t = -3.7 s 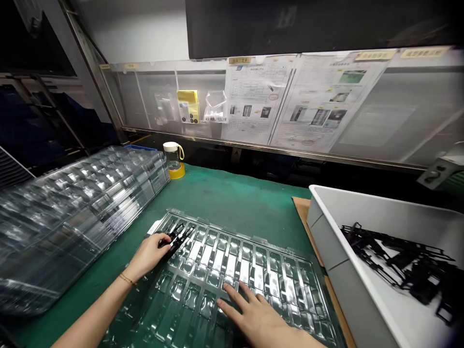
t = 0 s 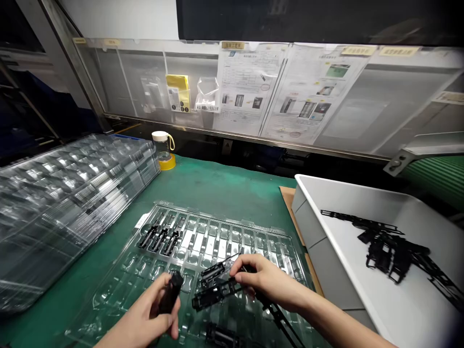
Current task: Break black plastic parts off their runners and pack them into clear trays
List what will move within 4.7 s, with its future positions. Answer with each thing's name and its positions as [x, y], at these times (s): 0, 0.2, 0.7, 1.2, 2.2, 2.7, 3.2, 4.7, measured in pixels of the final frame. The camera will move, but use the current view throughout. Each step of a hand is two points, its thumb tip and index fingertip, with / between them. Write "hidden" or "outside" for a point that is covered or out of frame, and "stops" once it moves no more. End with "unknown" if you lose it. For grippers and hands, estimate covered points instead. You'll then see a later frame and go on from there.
bunch of five black plastic parts: [214, 288] [199, 284] [191, 284] [198, 288] [197, 298] [178, 292] [184, 289] [221, 293]
left hand: [177, 315]/[177, 307] [197, 286]/[194, 291] [206, 287]/[203, 281] [213, 284]/[210, 275] [208, 301]/[202, 282] [186, 293]/[181, 293] [192, 293]/[187, 292] [207, 305]/[215, 290]
right hand: [237, 277]/[233, 277] [231, 281]/[225, 281] [229, 263]/[224, 255] [213, 276]/[213, 293] [232, 250]/[224, 256] outside/[223, 335] [220, 282]/[229, 285] [221, 301]/[210, 288]

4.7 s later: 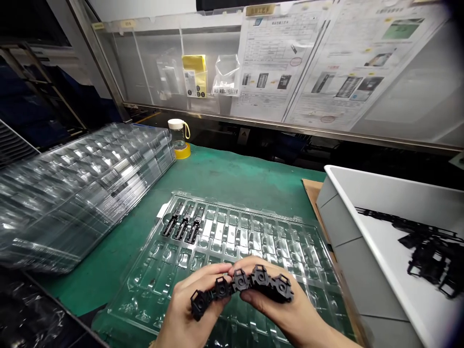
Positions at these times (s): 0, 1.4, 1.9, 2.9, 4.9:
bunch of five black plastic parts: [241, 283] [228, 296] [222, 273] [227, 241] [222, 242]
right hand: [243, 292]/[231, 277] [244, 326]/[237, 328] [242, 257]/[227, 257] [254, 282]/[237, 246] outside

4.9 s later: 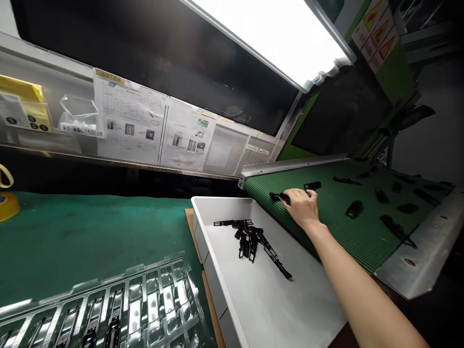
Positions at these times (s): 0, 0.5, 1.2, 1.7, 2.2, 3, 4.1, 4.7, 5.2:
bunch of three black plastic parts: [283, 197] [270, 193] outside outside outside outside outside [149, 327] [146, 326]
right hand: [283, 199]/[282, 196] [265, 193]/[266, 191] [78, 339]/[80, 347] outside outside outside [160, 259]/[151, 246] [163, 251]/[146, 255] [148, 273]/[132, 280]

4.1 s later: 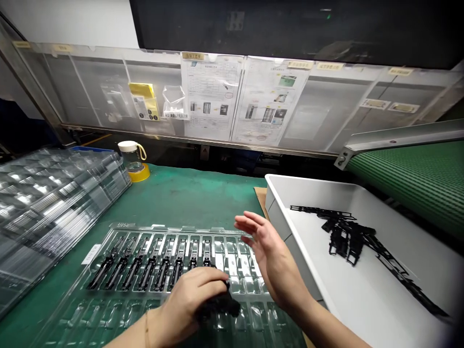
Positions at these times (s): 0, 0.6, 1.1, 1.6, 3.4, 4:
bunch of three black plastic parts: [219, 302] [236, 277] stops
bunch of four black plastic parts: [345, 242] [345, 242] [345, 242] hidden [212, 330] [217, 333]
left hand: [218, 297]/[230, 291] [238, 308]/[252, 272] [241, 290]/[254, 267] [247, 291]/[255, 266] outside/[208, 314] outside/[218, 326]
right hand: [259, 227]/[245, 213] [258, 221]/[241, 220] [252, 236]/[235, 237] unknown

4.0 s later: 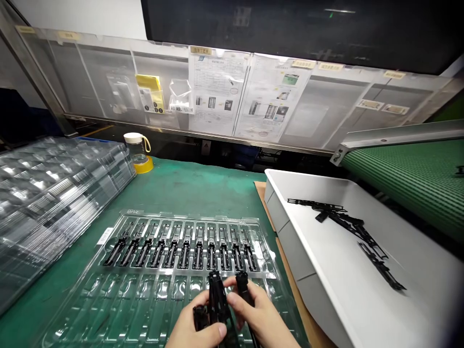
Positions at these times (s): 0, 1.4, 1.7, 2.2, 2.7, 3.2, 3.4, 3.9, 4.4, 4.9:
bunch of four black plastic parts: [221, 307] [243, 310] [242, 313] [233, 322] [237, 327] [239, 346] [238, 347] [202, 322] [218, 347] [236, 321]
long black plastic part: hidden hidden hidden hidden hidden hidden hidden [279, 276] [263, 259] [264, 258]
left hand: [229, 322]/[227, 292] [212, 309]/[205, 298] [214, 303]/[207, 311] [214, 302]/[225, 301] [228, 340]/[227, 302] outside/[234, 317] outside/[236, 325] [214, 322]/[221, 315] outside/[236, 335] outside
right hand: [227, 293]/[225, 290] [239, 297]/[235, 285] [238, 298]/[230, 285] [232, 310]/[223, 299] [240, 346]/[218, 318] outside/[215, 337] outside/[214, 322] [266, 270]/[259, 258] [256, 260]/[253, 245] [262, 257]/[257, 246]

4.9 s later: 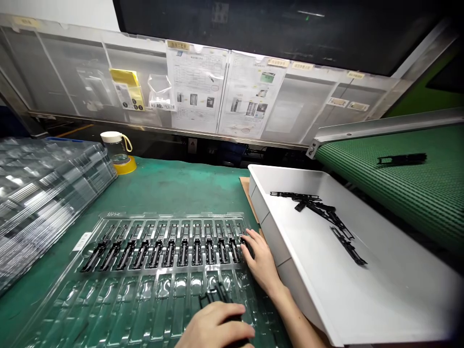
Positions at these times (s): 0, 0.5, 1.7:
bunch of four black plastic parts: [218, 309] [251, 312] [247, 305]
left hand: outside/[256, 344] outside/[276, 333] unknown
right hand: [244, 247]/[240, 238] [255, 246]/[249, 241] outside

